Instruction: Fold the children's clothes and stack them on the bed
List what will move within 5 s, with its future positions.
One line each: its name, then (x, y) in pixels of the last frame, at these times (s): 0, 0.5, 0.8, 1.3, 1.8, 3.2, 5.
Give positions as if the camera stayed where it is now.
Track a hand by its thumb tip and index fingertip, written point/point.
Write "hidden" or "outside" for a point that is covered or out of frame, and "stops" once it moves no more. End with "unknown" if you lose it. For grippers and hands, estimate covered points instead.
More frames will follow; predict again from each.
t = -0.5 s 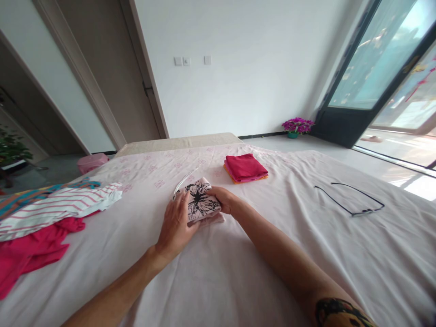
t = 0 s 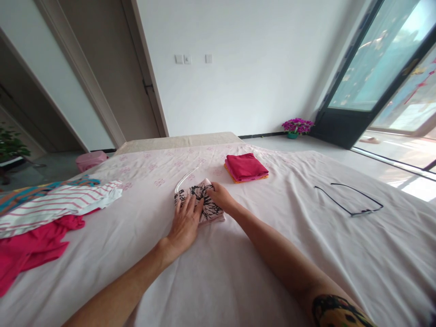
pale pink garment with black floral print: (201, 203) (198, 205) (199, 206) (200, 209) (197, 209) (195, 205) (244, 153)
left hand: (192, 218)/(203, 200) (197, 203)/(197, 193) (198, 206)/(198, 194) (195, 225)/(196, 205) (196, 227)/(196, 206) (186, 221)/(197, 211) (188, 211)/(195, 204)
right hand: (207, 191)/(205, 190) (202, 201)/(197, 189) (201, 203)/(200, 191) (213, 201)/(208, 193) (220, 217)/(215, 217) (214, 226)/(213, 228) (255, 157)/(251, 153)

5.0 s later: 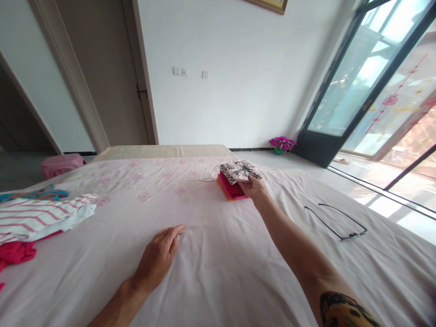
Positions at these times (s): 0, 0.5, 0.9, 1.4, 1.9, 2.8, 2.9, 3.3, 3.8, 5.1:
pale pink garment with black floral print: (240, 171) (241, 176) (242, 181) stops
red and white striped top: (34, 215) (34, 215) (34, 215) (34, 215) (34, 215) (2, 223) (12, 219) (166, 226) (167, 224) (162, 226)
left hand: (177, 237)/(185, 228) (177, 237)/(185, 231) (177, 237)/(185, 231) (177, 238)/(185, 233) (172, 237)/(183, 231) outside/(1, 221) (43, 209)/(50, 207) (140, 237)/(146, 225) (132, 242)/(140, 231) (132, 240)/(140, 227)

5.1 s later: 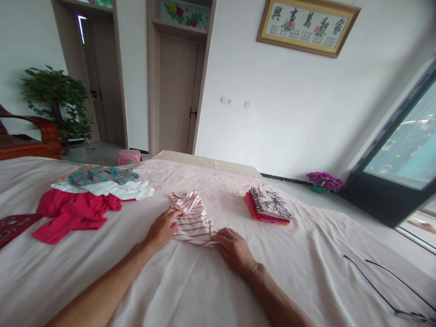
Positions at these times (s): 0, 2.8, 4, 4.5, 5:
red and white striped top: (194, 221) (213, 223) (207, 222) (214, 223) (205, 206)
left hand: (177, 221)/(183, 214) (182, 213)/(182, 213) (180, 213)/(178, 215) (169, 202)/(166, 204) unknown

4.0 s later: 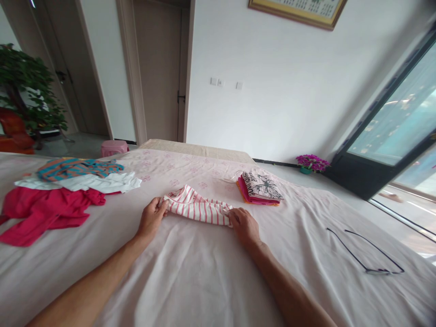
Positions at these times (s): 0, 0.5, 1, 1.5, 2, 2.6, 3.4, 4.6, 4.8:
red and white striped top: (199, 209) (204, 209) (196, 193) (199, 166) (190, 203) (190, 222) stops
left hand: (169, 202)/(167, 205) (154, 191)/(151, 194) unknown
right hand: (231, 213)/(228, 215) (258, 203)/(252, 196) (240, 164)/(242, 165) (238, 179)/(236, 177) (241, 223)/(236, 224) (205, 205)/(205, 194) (209, 196)/(212, 185) (208, 232)/(208, 214) (214, 232)/(214, 214)

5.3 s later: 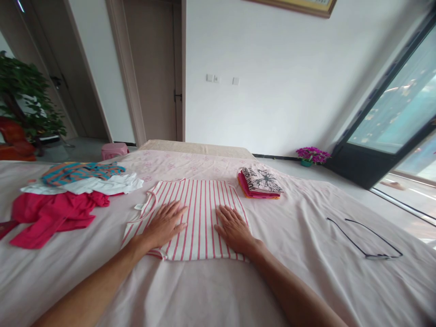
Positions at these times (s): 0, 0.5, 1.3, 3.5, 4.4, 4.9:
red and white striped top: (193, 218) (193, 218) (193, 218) (194, 202) stops

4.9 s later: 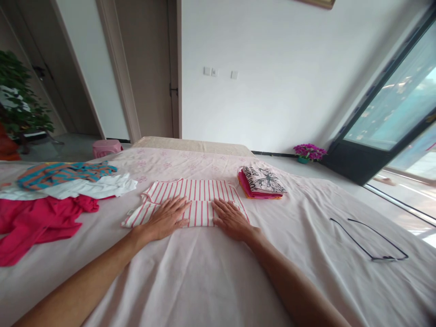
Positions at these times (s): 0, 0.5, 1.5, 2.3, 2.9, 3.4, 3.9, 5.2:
left hand: (187, 221)/(191, 205) (164, 191)/(168, 189) (150, 192)/(151, 191) (154, 203)/(152, 202) (154, 205)/(153, 198) (148, 213)/(150, 207) (149, 214)/(148, 209) (154, 218)/(155, 211)
right hand: (214, 220)/(212, 204) (232, 189)/(229, 190) (234, 194)/(227, 195) (236, 204)/(236, 202) (235, 204)/(239, 207) (240, 205)/(237, 203) (236, 206)/(236, 204) (233, 206)/(235, 207)

